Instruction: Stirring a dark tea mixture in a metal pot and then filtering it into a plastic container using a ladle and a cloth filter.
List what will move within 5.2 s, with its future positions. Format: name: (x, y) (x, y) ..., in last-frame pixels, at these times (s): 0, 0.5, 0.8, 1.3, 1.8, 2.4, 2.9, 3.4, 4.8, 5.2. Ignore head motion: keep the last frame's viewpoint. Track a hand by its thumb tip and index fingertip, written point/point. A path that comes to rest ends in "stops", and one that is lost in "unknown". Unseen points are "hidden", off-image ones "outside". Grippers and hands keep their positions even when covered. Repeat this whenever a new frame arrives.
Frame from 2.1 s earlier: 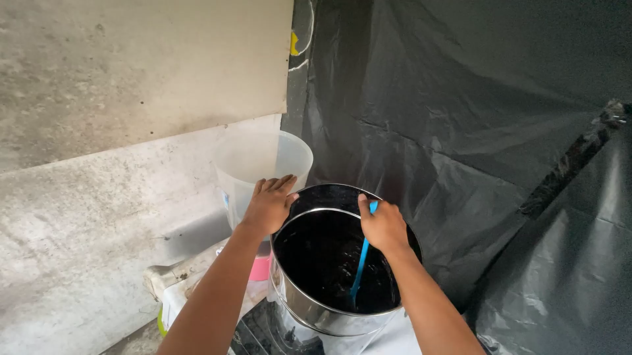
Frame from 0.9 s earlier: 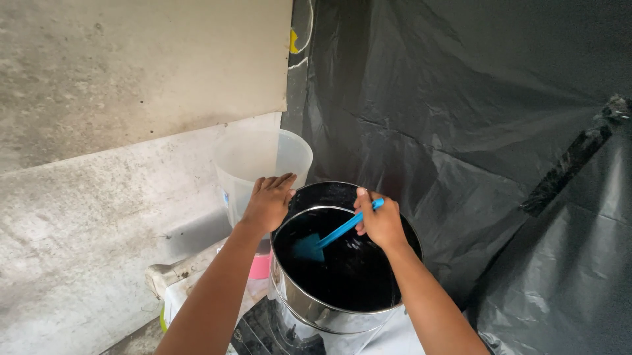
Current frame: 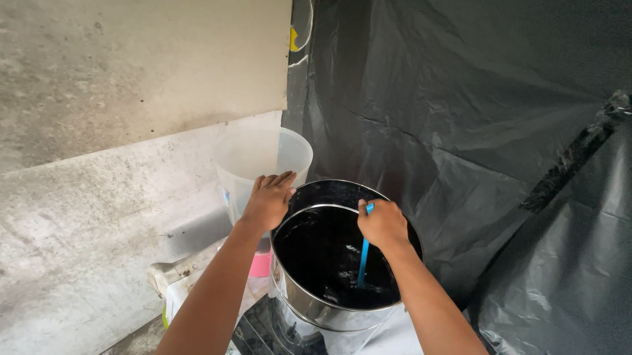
blue plastic ladle: (364, 256) (342, 255) (330, 243) (350, 230) (364, 253) (344, 262) (328, 243) (347, 231) (341, 259) (329, 239)
right hand: (362, 204)/(366, 214) (357, 194)/(350, 221) (357, 190)/(348, 214) (363, 191)/(360, 212) (360, 204)/(363, 219) (340, 209)/(339, 232) (350, 193)/(338, 206) (357, 195)/(356, 206) (353, 199)/(343, 220) (358, 193)/(351, 211)

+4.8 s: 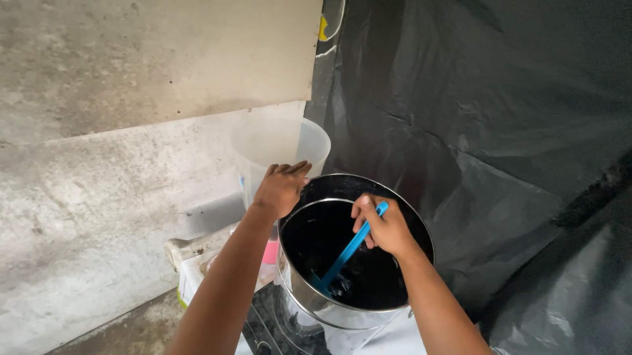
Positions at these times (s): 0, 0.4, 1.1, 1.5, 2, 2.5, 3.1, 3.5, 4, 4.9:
blue plastic ladle: (346, 254) (336, 232) (372, 238) (366, 251) (342, 242) (362, 224) (377, 246) (359, 252) (336, 228) (372, 219)
right hand: (364, 195)/(353, 215) (370, 189)/(362, 207) (384, 197)/(381, 210) (369, 194)/(361, 217) (403, 183)/(374, 202) (398, 188)/(388, 204) (388, 192)/(377, 214) (386, 189)/(365, 214) (400, 175)/(366, 199) (490, 202)/(441, 207)

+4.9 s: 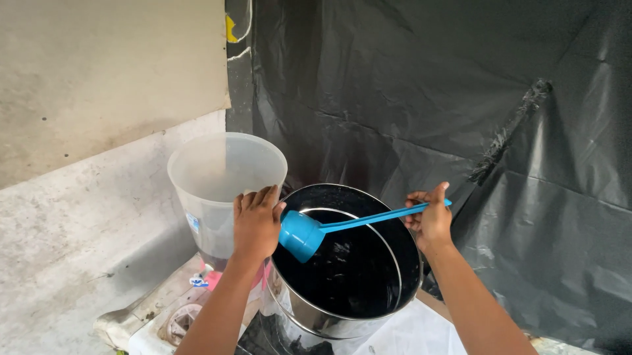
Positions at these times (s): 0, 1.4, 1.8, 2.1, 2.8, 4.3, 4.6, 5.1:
blue plastic ladle: (351, 224) (367, 217) (358, 185) (315, 172) (237, 194) (196, 234) stops
left hand: (285, 202)/(276, 188) (254, 212)/(265, 197) (231, 221)/(236, 207) (218, 227)/(222, 213) (208, 234)/(215, 204) (197, 232)/(204, 213) (182, 259)/(189, 243) (188, 338)/(191, 325)
right hand: (448, 184)/(408, 197) (472, 192)/(435, 196) (464, 186)/(425, 185) (414, 165)/(379, 168) (275, 162)/(264, 178) (211, 211)/(217, 202) (206, 254)/(212, 241) (205, 336)/(209, 324)

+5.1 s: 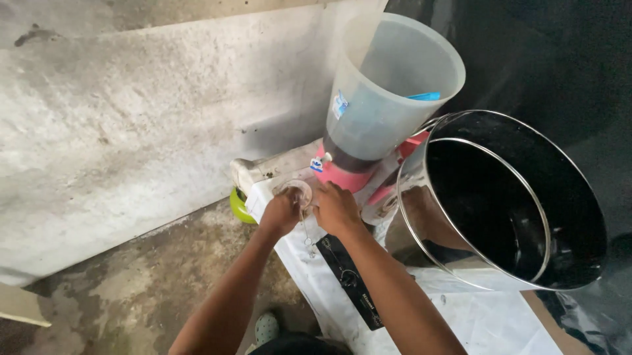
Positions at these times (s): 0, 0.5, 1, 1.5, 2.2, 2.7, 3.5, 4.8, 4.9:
cloth filter with wire handle: (297, 193) (297, 193) (294, 195) (292, 187) (290, 182) (295, 181) (291, 186) stops
left hand: (297, 203)/(301, 195) (288, 256)/(291, 230) (281, 244)/(278, 234) (283, 237)/(275, 229) (295, 223)/(304, 224) (298, 224)/(307, 228) stops
right hand: (313, 208)/(318, 201) (302, 244)/(303, 229) (290, 238)/(301, 229) (288, 230)/(286, 232) (295, 238)/(286, 234) (296, 238)/(289, 234) (294, 237)/(286, 237) stops

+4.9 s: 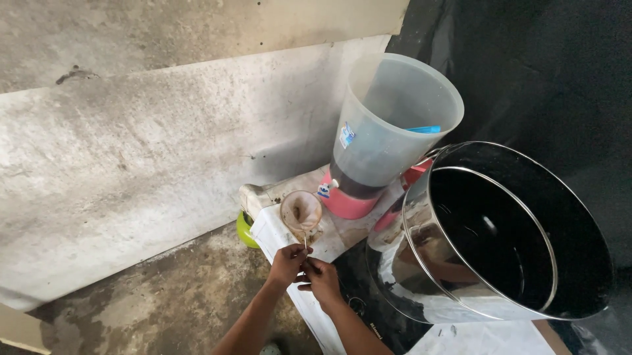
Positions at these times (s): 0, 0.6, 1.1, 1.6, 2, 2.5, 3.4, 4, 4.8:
blue plastic ladle: (415, 130) (415, 130) (415, 130) (399, 123) (404, 129) (407, 135) (437, 113) (467, 105) (511, 215)
cloth filter with wire handle: (301, 212) (294, 201) (294, 146) outside (421, 45) (395, 65) (389, 63) (397, 57) (411, 92)
left hand: (307, 251)/(312, 252) (302, 242)/(309, 247) (309, 201)/(314, 209) (386, 52)/(395, 60) (389, 81)/(397, 92) (369, 91)/(366, 99) (368, 99)/(362, 100) (377, 101)/(371, 93) (380, 115)/(382, 115)
right hand: (301, 261)/(296, 264) (302, 254)/(298, 262) (310, 228)/(313, 237) (422, 96)/(421, 109) (432, 122)/(433, 123) (432, 113)/(442, 123) (496, 121)/(511, 134) (552, 133)/(550, 160) outside

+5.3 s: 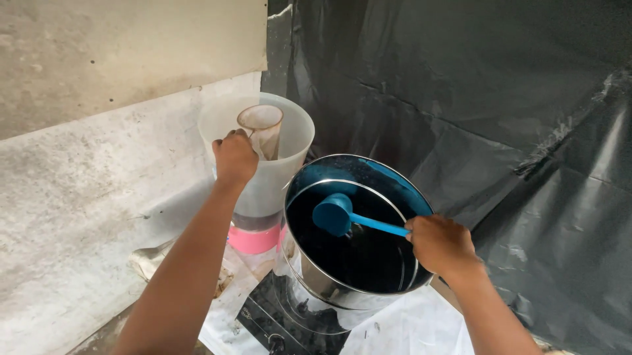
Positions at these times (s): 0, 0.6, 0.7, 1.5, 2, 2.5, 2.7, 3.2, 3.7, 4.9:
blue plastic ladle: (365, 222) (362, 225) (363, 225) (364, 223) (372, 221) (383, 199) (388, 187) (364, 121) (316, 95) (292, 106)
left hand: (245, 144)/(245, 146) (250, 143)/(248, 148) (250, 144)/(249, 148) (251, 144)/(250, 147) (250, 142)/(250, 146) (249, 145)/(251, 147) (273, 139)/(249, 151) (267, 143)/(250, 153) (243, 152)/(248, 149) (242, 151)/(244, 149)
right hand: (403, 237)/(406, 237) (402, 237)/(407, 242) (401, 234)/(405, 242) (407, 229)/(410, 236) (423, 238)/(429, 245) (438, 219)/(445, 224) (444, 204)/(455, 202) (428, 123)/(433, 140) (353, 105)/(371, 103) (329, 123)/(334, 123)

